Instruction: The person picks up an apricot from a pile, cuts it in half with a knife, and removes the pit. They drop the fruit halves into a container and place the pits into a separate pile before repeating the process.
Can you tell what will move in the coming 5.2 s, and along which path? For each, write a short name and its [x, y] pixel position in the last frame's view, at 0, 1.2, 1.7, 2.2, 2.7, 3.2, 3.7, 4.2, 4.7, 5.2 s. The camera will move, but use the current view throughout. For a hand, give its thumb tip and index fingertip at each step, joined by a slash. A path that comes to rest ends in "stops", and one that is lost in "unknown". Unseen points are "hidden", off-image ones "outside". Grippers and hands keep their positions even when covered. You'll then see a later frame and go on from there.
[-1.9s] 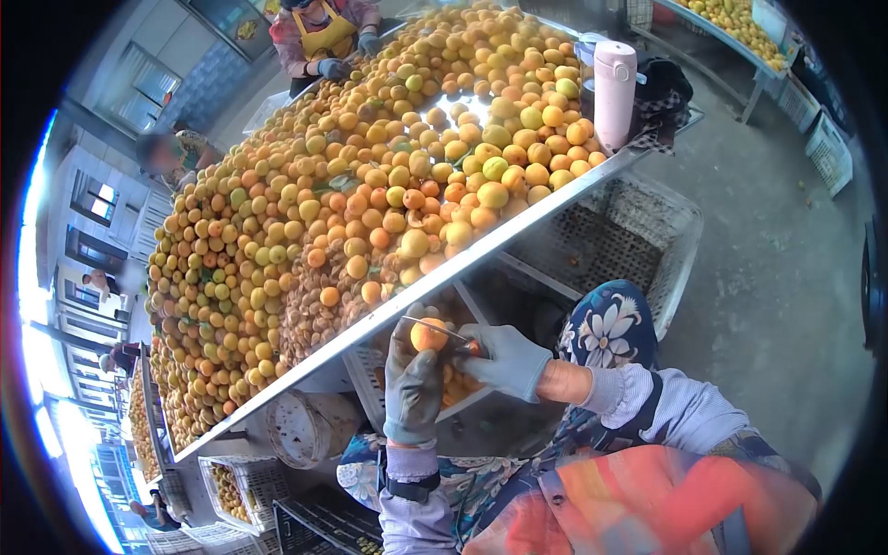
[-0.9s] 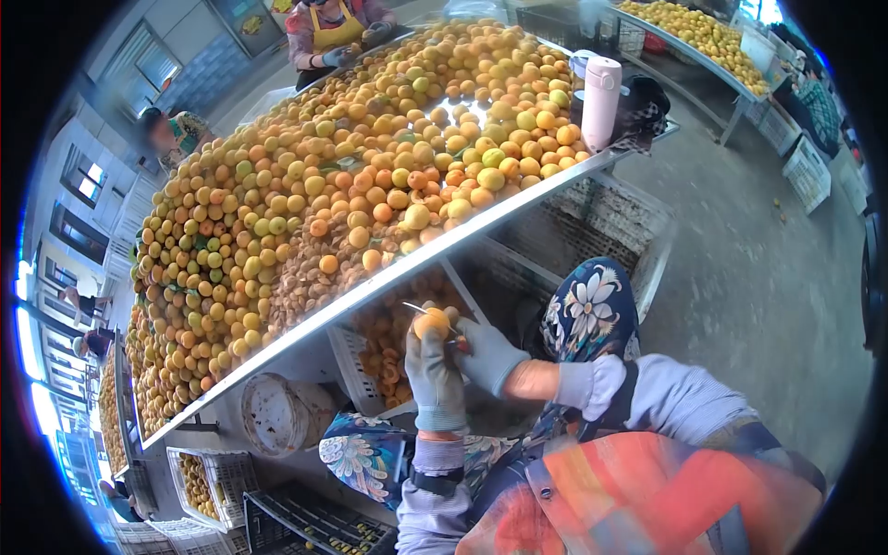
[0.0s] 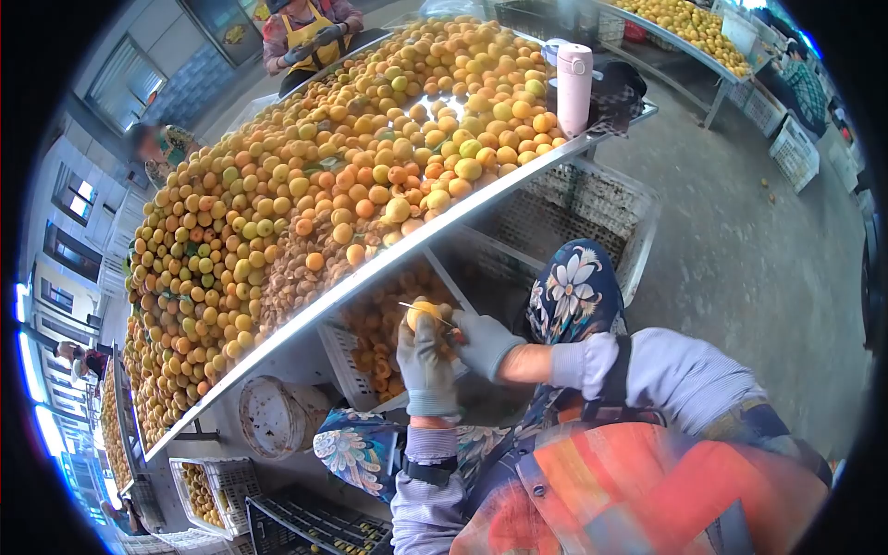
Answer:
curved knife with red handle: [447, 326] [435, 334] [433, 315] [417, 345] [410, 282] [422, 290] [458, 275] [462, 258] [479, 196] [478, 208]
orange apricot: [423, 316] [413, 328] [422, 340] [405, 365] [399, 370] [433, 367] [450, 367] [449, 347] [386, 312] [300, 246]
left hand: [419, 316]/[428, 304] [410, 332]/[412, 319] [418, 343]/[419, 332] [369, 352]/[406, 338] [373, 363]/[404, 353] [400, 361]/[432, 354] [419, 356]/[449, 355] [428, 336]/[458, 347] [404, 304]/[405, 297] [314, 227]/[311, 236]
right hand: [451, 339]/[451, 329] [426, 351]/[425, 347] [417, 333]/[424, 335] [412, 362]/[406, 352] [384, 296]/[385, 297] [391, 295]/[384, 294] [427, 284]/[422, 285] [435, 265]/[426, 268] [452, 203]/[442, 205] [455, 212]/[456, 217]

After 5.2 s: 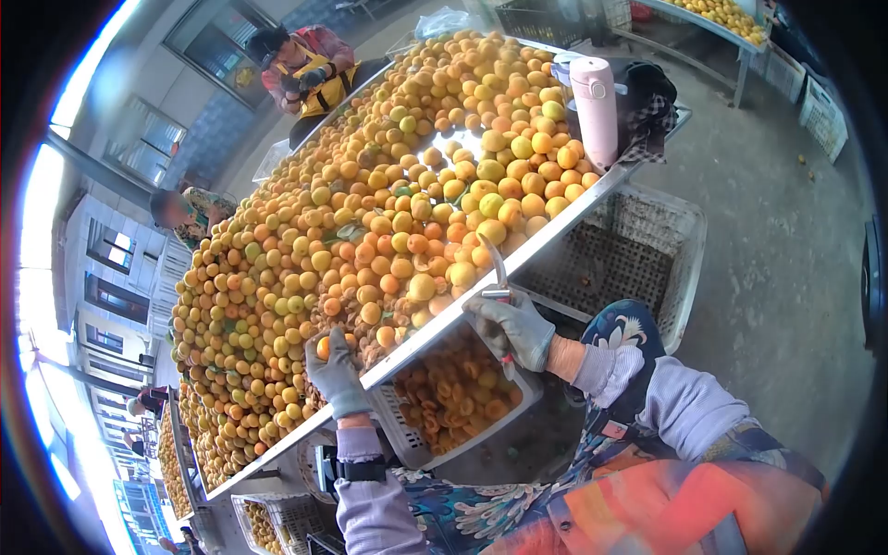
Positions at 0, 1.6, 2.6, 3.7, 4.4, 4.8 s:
curved knife with red handle: [502, 294] [563, 243] [518, 272] [481, 420] [494, 434] [494, 428]
yellow-green apricot: hidden [494, 162] [419, 241] [446, 431] [463, 444] [458, 442]
left hand: [335, 328]/[334, 335] [494, 181]/[488, 152] [418, 249]/[429, 236] [424, 444]/[442, 416] [451, 461]/[455, 421] [456, 453]/[446, 416]
right hand: [477, 303]/[478, 308] [534, 252]/[516, 255] [495, 283]/[489, 286] [478, 442]/[466, 415] [503, 448]/[486, 426] [504, 441]/[494, 428]

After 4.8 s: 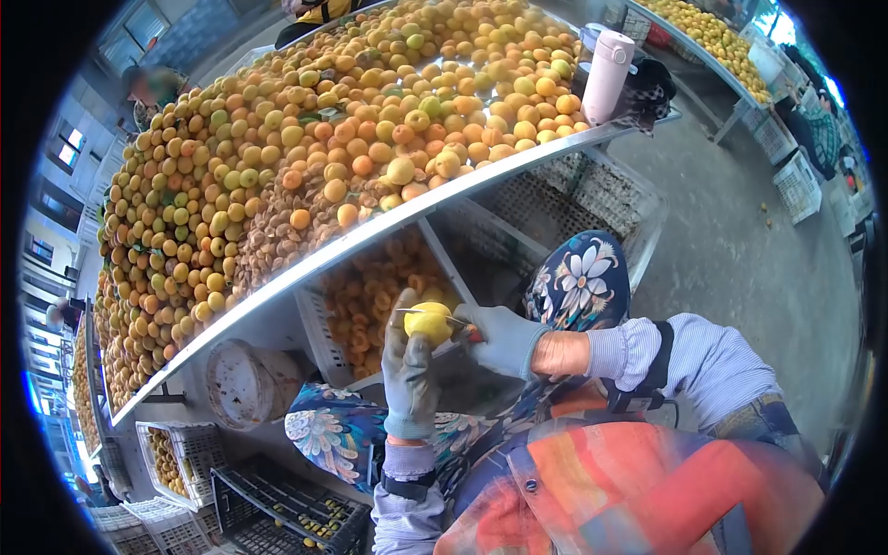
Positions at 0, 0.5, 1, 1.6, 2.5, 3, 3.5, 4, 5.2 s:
curved knife with red handle: [459, 326] [460, 332] [469, 337] [474, 331] [471, 325] [480, 321] [459, 320] [474, 337] [469, 328]
yellow-green apricot: [429, 325] [440, 324] [455, 321] [463, 316] [463, 309] [468, 307] [450, 309] stops
left hand: [432, 332]/[414, 297] [443, 331]/[432, 302] [458, 325]/[456, 302] [472, 314]/[465, 298] [460, 306]/[466, 294] [466, 304]/[477, 295] [467, 302]/[451, 299] [457, 309]/[457, 307] [449, 307]/[446, 300]
right hand: [470, 342]/[457, 328] [463, 347]/[455, 331] [465, 355]/[457, 337] [470, 346]/[467, 344] [473, 337]/[470, 335] [482, 337]/[480, 336] [459, 337]/[458, 331] [462, 360]/[465, 367] [458, 359]/[462, 360]

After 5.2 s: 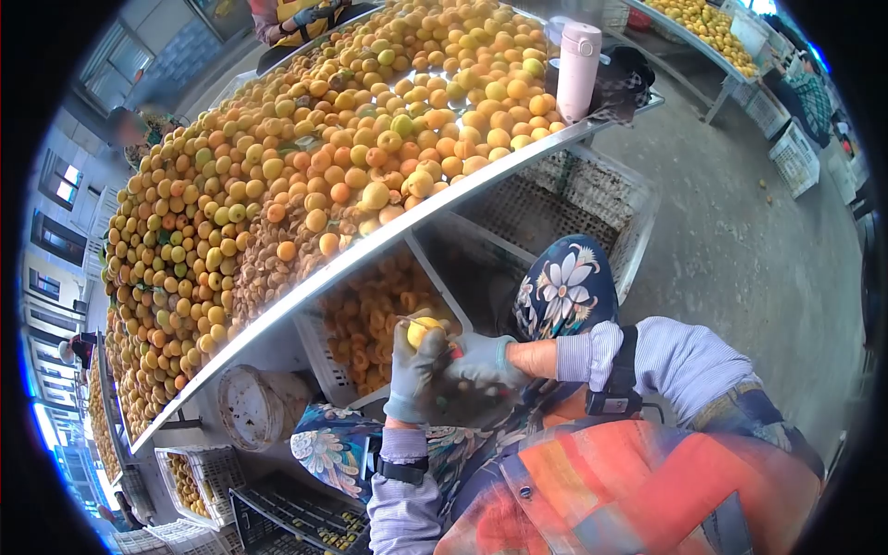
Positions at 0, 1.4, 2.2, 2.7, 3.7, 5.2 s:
curved knife with red handle: [451, 347] [408, 303] [394, 261] [395, 269] [443, 272] [423, 352]
yellow-green apricot: [425, 333] hidden [394, 370] [392, 383] [428, 375] [405, 359]
left hand: [428, 329]/[427, 320] [391, 317]/[409, 310] [357, 363]/[404, 348] [369, 378]/[395, 360] [390, 363]/[423, 354] [371, 348]/[405, 340]
right hand: [442, 377]/[447, 377] [394, 316]/[416, 320] [357, 277]/[358, 291] [357, 275]/[345, 295] [417, 263]/[404, 274] [412, 371]/[402, 345]

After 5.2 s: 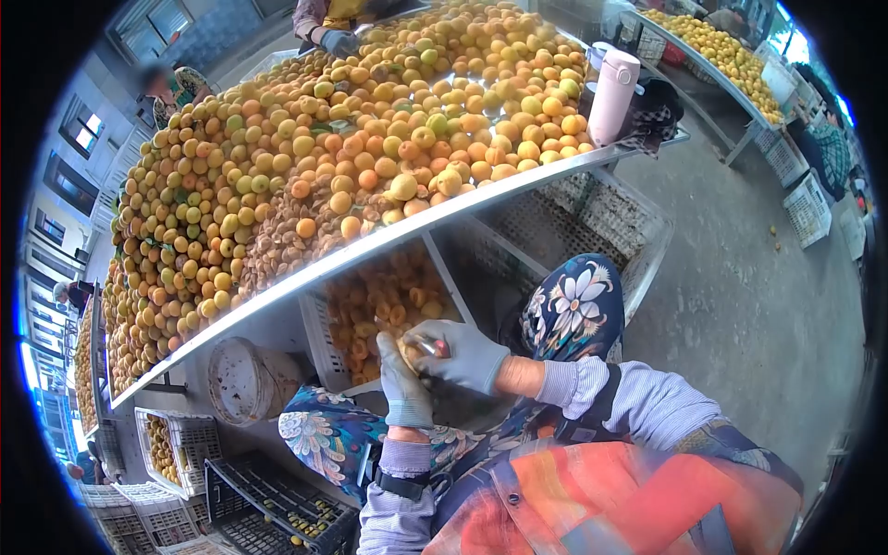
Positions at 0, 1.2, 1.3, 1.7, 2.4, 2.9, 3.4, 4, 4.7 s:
curved knife with red handle: [431, 345] [455, 344] [458, 342] [461, 358] [330, 196] [510, 219] [562, 200] [575, 198] [558, 202]
yellow-green apricot: [411, 351] hidden hidden [438, 335] [410, 333] hidden hidden hidden hidden
left hand: [379, 336]/[412, 333] [427, 321]/[451, 327] [432, 319]/[451, 325] [418, 322]/[447, 324] [400, 322]/[409, 316] [392, 279]/[381, 257] [464, 139]/[454, 114] [489, 111]/[473, 91] [481, 95]/[472, 80]
right hand: [419, 362]/[411, 336] [448, 358]/[454, 340] [450, 356]/[457, 339] [449, 360]/[454, 340] [322, 216]/[323, 198] [482, 219]/[475, 222] [549, 192]/[533, 192] [559, 195]/[541, 191] [539, 196]/[524, 199]

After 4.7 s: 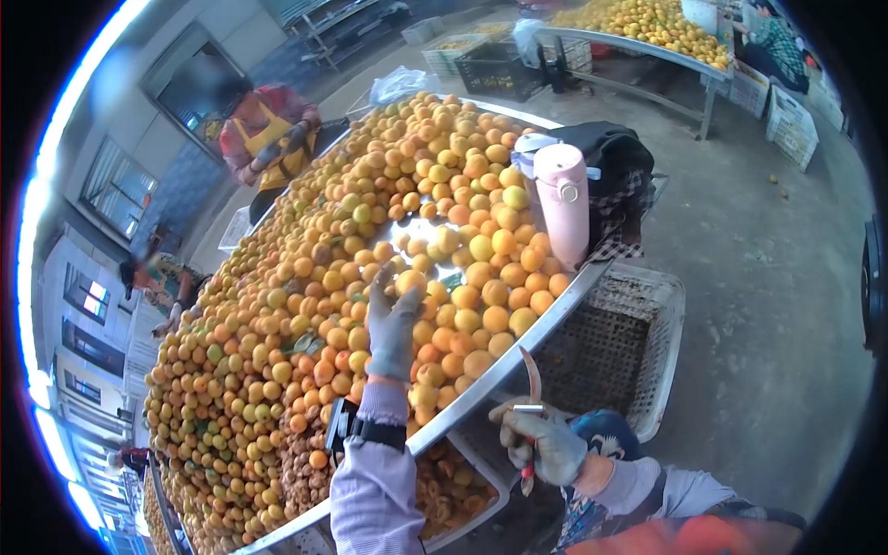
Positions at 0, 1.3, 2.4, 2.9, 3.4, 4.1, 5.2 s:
curved knife with red handle: [533, 409] [472, 474] [476, 552] [484, 545] [487, 545] [493, 533] [487, 522]
yellow-orange apricot: [411, 284] [436, 544] [447, 544] [443, 552] outside [460, 552] [459, 536]
left hand: [414, 293]/[400, 270] outside/[438, 530] [459, 554]/[449, 530] outside/[441, 533] outside/[452, 540] outside/[455, 531] [449, 544]/[464, 517]
right hand: [509, 416]/[496, 420] [462, 492]/[460, 480] outside/[449, 545] outside/[485, 550] outside/[493, 549] [498, 545]/[486, 532] [490, 532]/[483, 518]

